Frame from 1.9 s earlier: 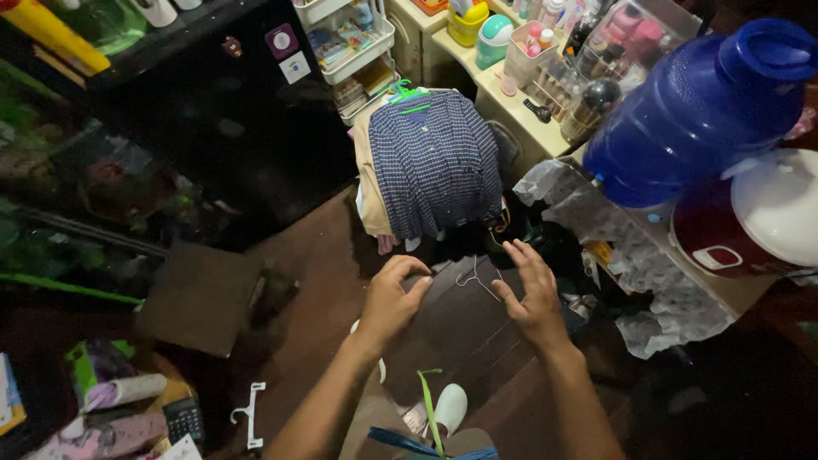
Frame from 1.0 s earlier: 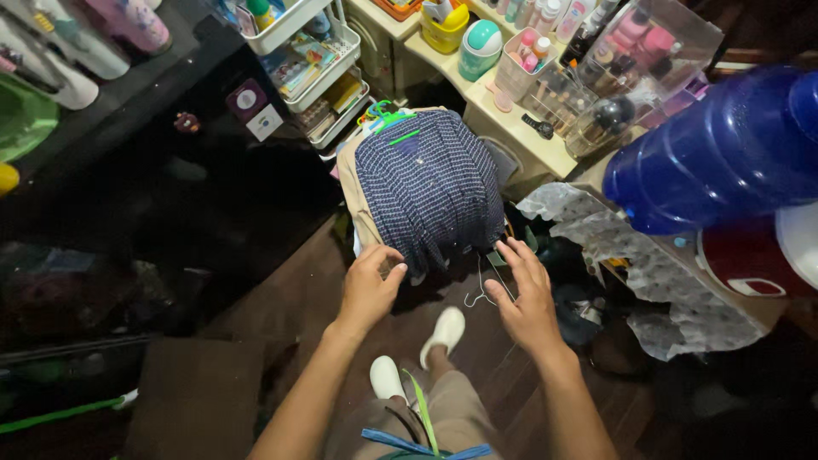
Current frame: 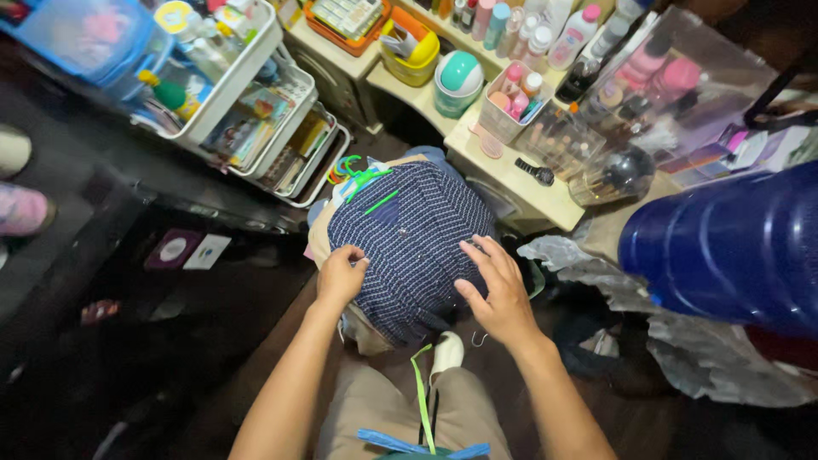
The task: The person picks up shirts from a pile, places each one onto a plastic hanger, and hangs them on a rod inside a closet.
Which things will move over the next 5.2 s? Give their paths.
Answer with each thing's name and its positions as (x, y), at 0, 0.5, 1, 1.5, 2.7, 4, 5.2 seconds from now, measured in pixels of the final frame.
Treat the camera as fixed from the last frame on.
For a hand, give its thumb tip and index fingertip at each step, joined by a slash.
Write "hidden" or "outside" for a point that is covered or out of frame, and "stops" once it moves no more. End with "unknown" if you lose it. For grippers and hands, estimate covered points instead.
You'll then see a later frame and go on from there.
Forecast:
navy patterned shirt on green hanger: (413, 245) (413, 245) (412, 251) (417, 242) (470, 427) outside outside
left hand: (367, 260)/(360, 255) (347, 239)/(335, 226) (341, 237)/(327, 224) (350, 239)/(348, 237) outside/(392, 457) outside outside
right hand: (458, 283)/(465, 244) (398, 243)/(407, 209) (403, 266)/(411, 235) (420, 268)/(427, 234) outside/(522, 448) outside outside

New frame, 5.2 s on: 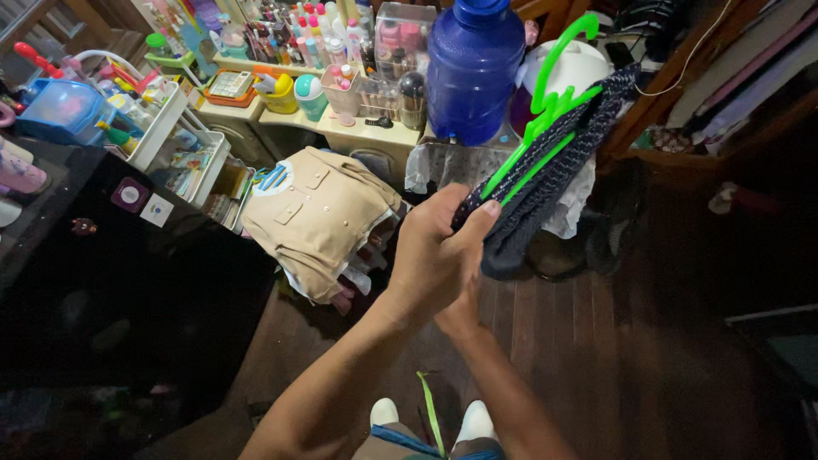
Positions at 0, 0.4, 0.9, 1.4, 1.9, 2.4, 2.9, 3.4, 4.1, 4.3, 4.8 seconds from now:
navy patterned shirt on green hanger: (543, 172) (500, 185) (505, 194) (550, 204) (615, 263) (620, 312) (575, 280) (629, 279) (719, 379) (695, 365) (741, 367)
left hand: (493, 205)/(474, 227) (457, 197)/(455, 219) (462, 221)/(458, 242) (497, 242)/(493, 256) (570, 265)/(558, 266) (574, 275)/(556, 265) (510, 244)/(492, 245) (557, 246)/(548, 235) (716, 312)/(712, 303) (694, 292)/(685, 291) (685, 289)/(663, 283)
right hand: (424, 267)/(440, 237) (470, 267)/(481, 224) (402, 297)/(411, 269) (468, 269)/(497, 230) (519, 313)/(518, 291) (623, 246)/(682, 225) (642, 252)/(652, 234) (604, 306)/(615, 276) outside (797, 388)/(807, 367) outside

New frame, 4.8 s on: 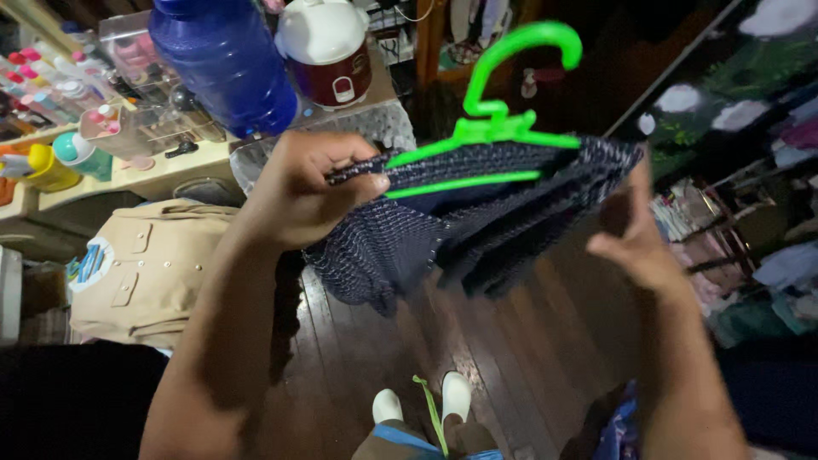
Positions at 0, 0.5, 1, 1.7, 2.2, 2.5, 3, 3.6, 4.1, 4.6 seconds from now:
navy patterned shirt on green hanger: (454, 224) (469, 227) (623, 230) (664, 208) (751, 185) (678, 183) (678, 188) (701, 167) (685, 190) (628, 231)
left hand: (384, 184)/(374, 186) (378, 182)/(376, 187) (524, 187)/(523, 186) (664, 186)/(648, 196) (671, 222)/(672, 198) (596, 220)/(593, 201) (493, 255)/(495, 234) (658, 274)/(645, 220) (694, 185)/(679, 107) (547, 237)/(557, 206)
right hand: (580, 249)/(626, 150) (551, 245)/(551, 239) (663, 258)/(744, 205) (677, 269)/(720, 249) (669, 193)/(665, 187) (727, 142)/(727, 131) (797, 110)/(805, 85) (787, 178)/(765, 127) (757, 226)/(751, 203) (788, 246)/(791, 223)

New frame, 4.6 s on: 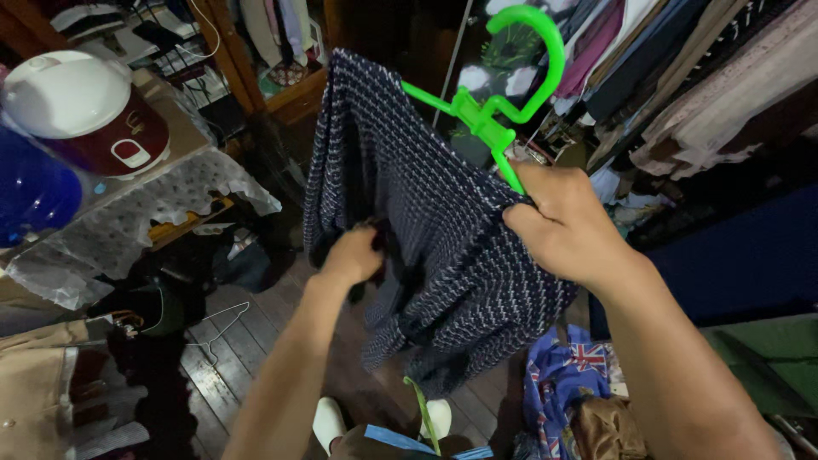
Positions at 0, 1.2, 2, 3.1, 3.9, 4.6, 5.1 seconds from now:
navy patterned shirt on green hanger: (428, 224) (444, 229) (448, 231) (516, 251) (641, 257) (646, 218) (592, 187)
left hand: (383, 244)/(383, 211) (301, 231)/(313, 189) (299, 247)/(284, 243) (388, 199)/(391, 150) (488, 241)/(483, 241) (555, 152)/(558, 145) (436, 177)/(423, 184)
right hand: (512, 211)/(510, 190) (575, 171)/(594, 154) (591, 181)/(610, 168) (636, 233)/(653, 220) outside (787, 208)/(804, 194) (780, 181)/(799, 177)

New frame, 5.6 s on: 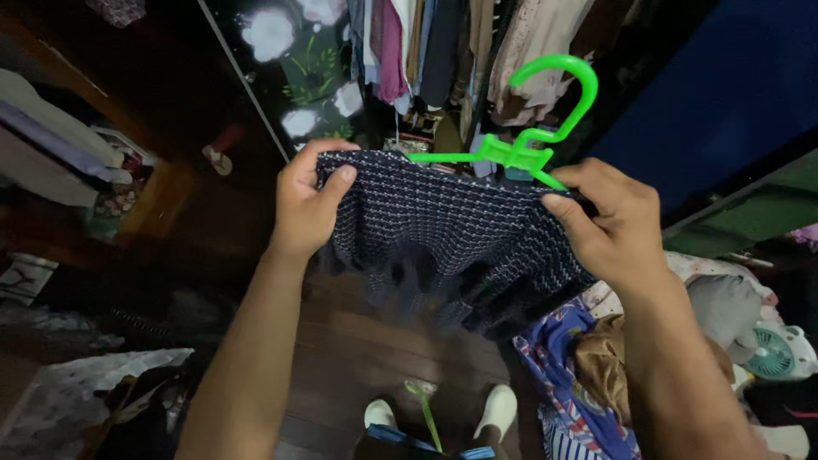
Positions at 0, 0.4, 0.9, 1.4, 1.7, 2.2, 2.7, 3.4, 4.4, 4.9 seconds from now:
navy patterned shirt on green hanger: (454, 230) (513, 213) (588, 210) (553, 186) (548, 188) (590, 108) outside outside outside outside
left hand: (351, 172)/(351, 147) (405, 209)/(386, 174) (619, 154)/(601, 142) (596, 105)/(582, 100) (595, 89)/(594, 61) (599, 104)/(603, 59) (639, 26)/outside outside outside unknown
right hand: (549, 198)/(555, 179) (643, 159)/(650, 143) (657, 181)/(662, 162) (619, 235)/(617, 199) (582, 206)/(586, 180) (608, 90)/(621, 75) outside outside outside outside

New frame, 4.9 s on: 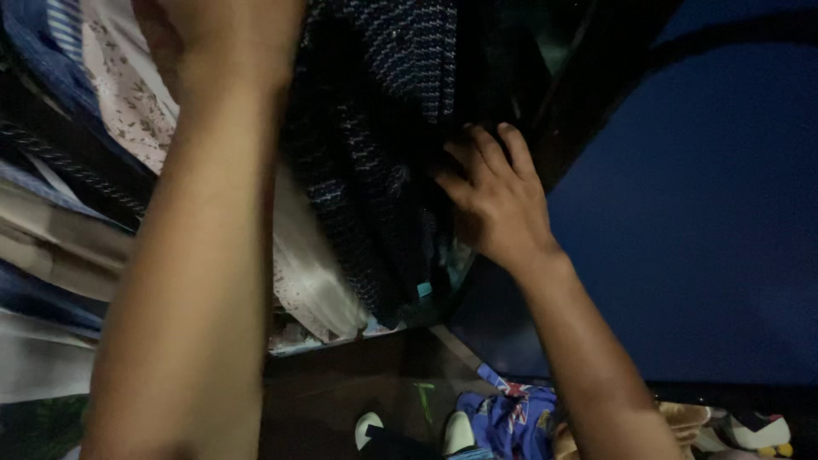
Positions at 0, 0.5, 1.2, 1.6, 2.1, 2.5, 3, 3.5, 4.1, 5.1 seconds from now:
navy patterned shirt on green hanger: (388, 154) (394, 161) (278, 100) (348, 178) (348, 178) (348, 178) (348, 178) hidden hidden hidden
right hand: (460, 193)/(434, 169) (454, 190)/(430, 164) (452, 197)/(439, 166) (435, 211)/(424, 175) (410, 255)/(390, 223) (374, 306)/(350, 277) outside outside outside outside

